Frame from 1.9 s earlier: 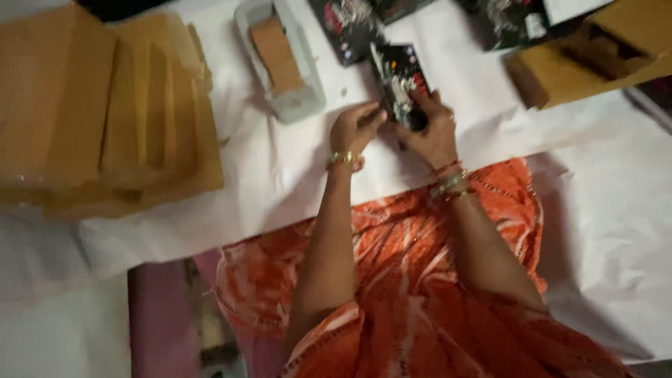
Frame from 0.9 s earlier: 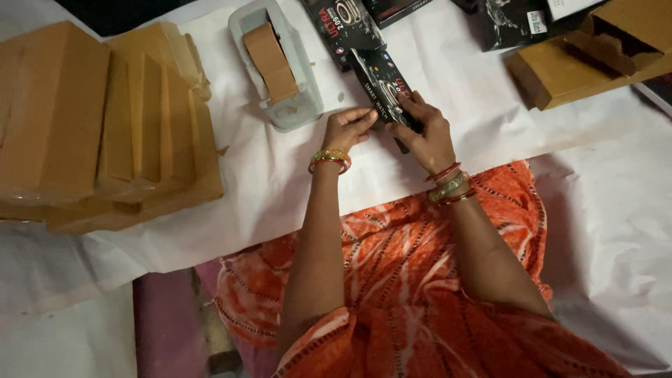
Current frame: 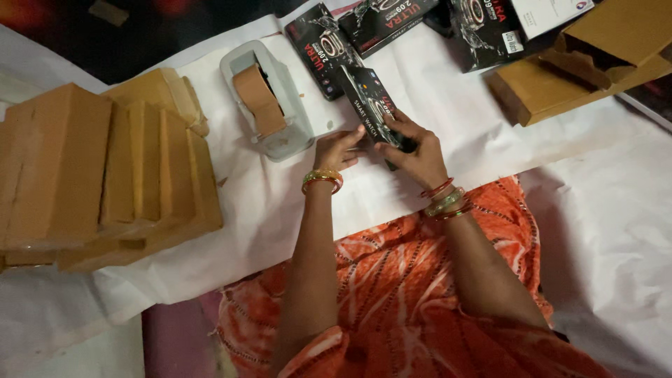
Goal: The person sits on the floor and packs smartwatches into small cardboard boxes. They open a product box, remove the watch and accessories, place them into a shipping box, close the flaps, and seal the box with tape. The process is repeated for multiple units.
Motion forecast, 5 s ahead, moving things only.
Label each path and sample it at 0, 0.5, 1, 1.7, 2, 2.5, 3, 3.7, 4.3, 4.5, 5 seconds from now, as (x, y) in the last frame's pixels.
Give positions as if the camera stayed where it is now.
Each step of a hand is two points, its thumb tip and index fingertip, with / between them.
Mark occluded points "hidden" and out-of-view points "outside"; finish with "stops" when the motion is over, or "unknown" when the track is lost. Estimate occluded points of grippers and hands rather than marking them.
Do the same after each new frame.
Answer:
black ULTRA smartwatch box lid: (375, 111) (376, 113) (387, 103) (434, 80) (434, 81) (434, 81) (433, 77) (367, 119) (370, 119) (372, 120) (365, 125)
white tray with smartwatch and orange strap: hidden (367, 131) (363, 126) (372, 125) (373, 126) (355, 109) (365, 123) (357, 130) (362, 128) (363, 127) hidden
left hand: (361, 128)/(361, 137) (355, 129)/(356, 128) (354, 134)/(352, 135) (357, 137)/(354, 137) (357, 137)/(355, 136) (347, 136)/(342, 125) (350, 138)/(348, 135) (348, 136)/(349, 135) (352, 136)/(351, 132) (354, 138)/(353, 130) (348, 127)/(347, 124)
right hand: (381, 149)/(387, 118) (382, 144)/(386, 118) (392, 136)/(398, 107) (419, 131)/(431, 96) (418, 134)/(431, 96) (418, 135)/(434, 96) (422, 122)/(439, 87) (370, 154)/(379, 118) (364, 181)/(373, 125) (368, 180)/(373, 124) (380, 145)/(399, 110)

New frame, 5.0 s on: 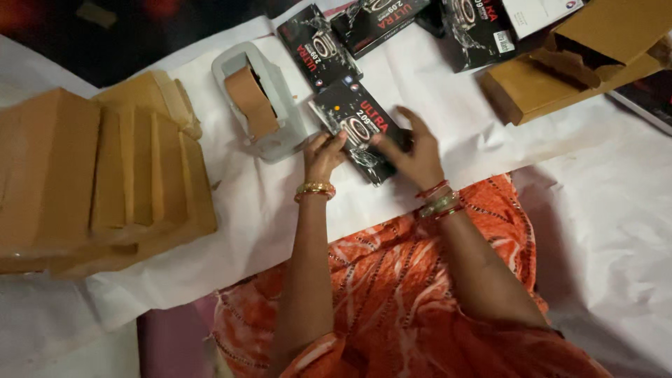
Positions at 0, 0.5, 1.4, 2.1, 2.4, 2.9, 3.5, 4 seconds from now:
black ULTRA smartwatch box lid: (359, 129) (403, 85) (412, 102) (502, 105) (487, 126) (542, 121) (599, 104) (612, 68)
small brown cardboard shipping box: (614, 31) (614, 31) outside (378, 70) (374, 67) (395, 74) (397, 108) (405, 104)
left hand: (342, 131)/(342, 127) (459, 94)/(438, 52) (411, 11)/outside (398, 125)/(381, 100) (390, 125)/(355, 103) (415, 124)/(424, 90) (453, 133)/(445, 47) (451, 135)/(391, 66)
right hand: (374, 149)/(393, 114) (422, 119)/(427, 110) (423, 127)/(430, 117) (534, 138)/(552, 121) (520, 148)/(535, 132) (574, 147)/(592, 134) (652, 146)/outside outside

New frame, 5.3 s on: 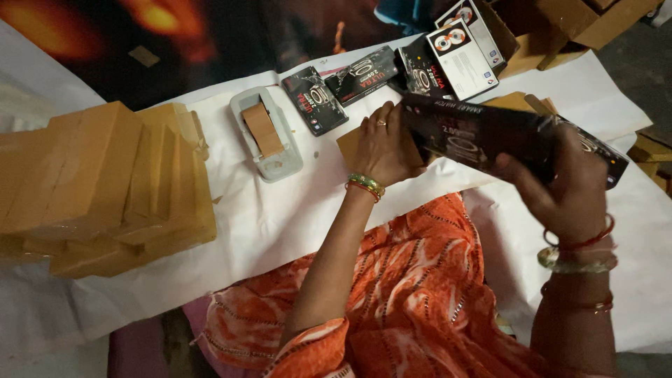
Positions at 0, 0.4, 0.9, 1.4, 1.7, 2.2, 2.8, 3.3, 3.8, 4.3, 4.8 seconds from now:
black ULTRA smartwatch box lid: (483, 136) (475, 129) (429, 110) (359, 115) (353, 122) hidden hidden hidden hidden hidden hidden
small brown cardboard shipping box: (380, 147) (385, 145) (375, 139) (358, 133) (353, 135) (344, 146) stops
left hand: (426, 169)/(396, 101) (422, 173)/(405, 103) (414, 166)/(383, 92) (389, 142)/(330, 94) (384, 152)/(321, 99) (332, 124)/(322, 115) (321, 130)/(315, 128) (319, 114)/(317, 115) (338, 122)/(336, 114) (343, 129)/(335, 116) (341, 142)/(332, 108)
right hand: (503, 159)/(536, 139) (497, 130)/(520, 108) (441, 113)/(460, 74) (379, 133)/(380, 109) (387, 128)/(389, 104) (372, 126)/(359, 113) (357, 137)/(346, 117) (363, 129)/(346, 107) (355, 120)/(348, 112) (350, 128)/(351, 113) (357, 140)/(346, 105)

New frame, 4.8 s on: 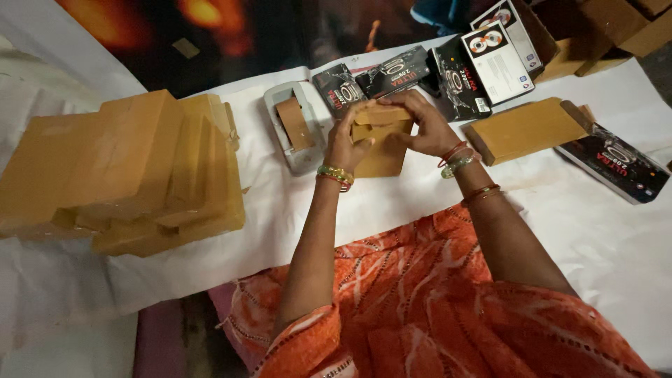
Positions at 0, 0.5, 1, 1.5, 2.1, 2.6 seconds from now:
left hand: (375, 136)/(369, 101) (369, 120)/(367, 101) (365, 121)/(367, 103) (362, 117)/(367, 112) (371, 113)/(370, 112) (376, 113)/(372, 112)
right hand: (392, 135)/(384, 98) (401, 102)/(394, 89) (393, 112)/(390, 100) (389, 132)/(386, 104) (391, 131)/(394, 111) (395, 127)/(396, 115)

